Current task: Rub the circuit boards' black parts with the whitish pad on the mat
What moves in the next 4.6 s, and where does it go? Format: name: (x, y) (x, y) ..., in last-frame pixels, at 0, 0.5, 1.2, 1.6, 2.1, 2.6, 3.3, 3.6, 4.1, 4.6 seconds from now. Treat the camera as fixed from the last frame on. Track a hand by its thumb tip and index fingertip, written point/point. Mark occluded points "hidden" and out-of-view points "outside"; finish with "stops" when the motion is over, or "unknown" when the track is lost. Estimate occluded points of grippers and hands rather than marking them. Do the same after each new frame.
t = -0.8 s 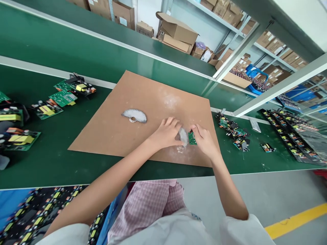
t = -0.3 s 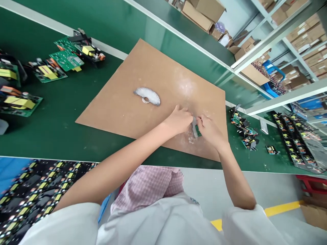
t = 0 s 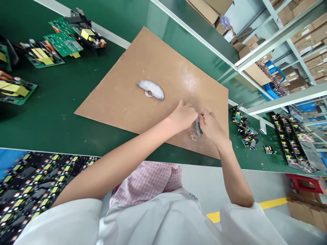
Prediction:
small green circuit board with black parts: (200, 127) (204, 126) (205, 126) (205, 125) (204, 125) (202, 123) (201, 124) (201, 117) stops
right hand: (200, 115)/(199, 118) (205, 122)/(199, 116) (207, 122)/(205, 119) (206, 121)/(204, 116) (205, 120)/(202, 121) (202, 118)/(199, 118) (203, 119)/(198, 117) (201, 113)/(198, 110) (202, 115)/(198, 106) (201, 116)/(201, 112)

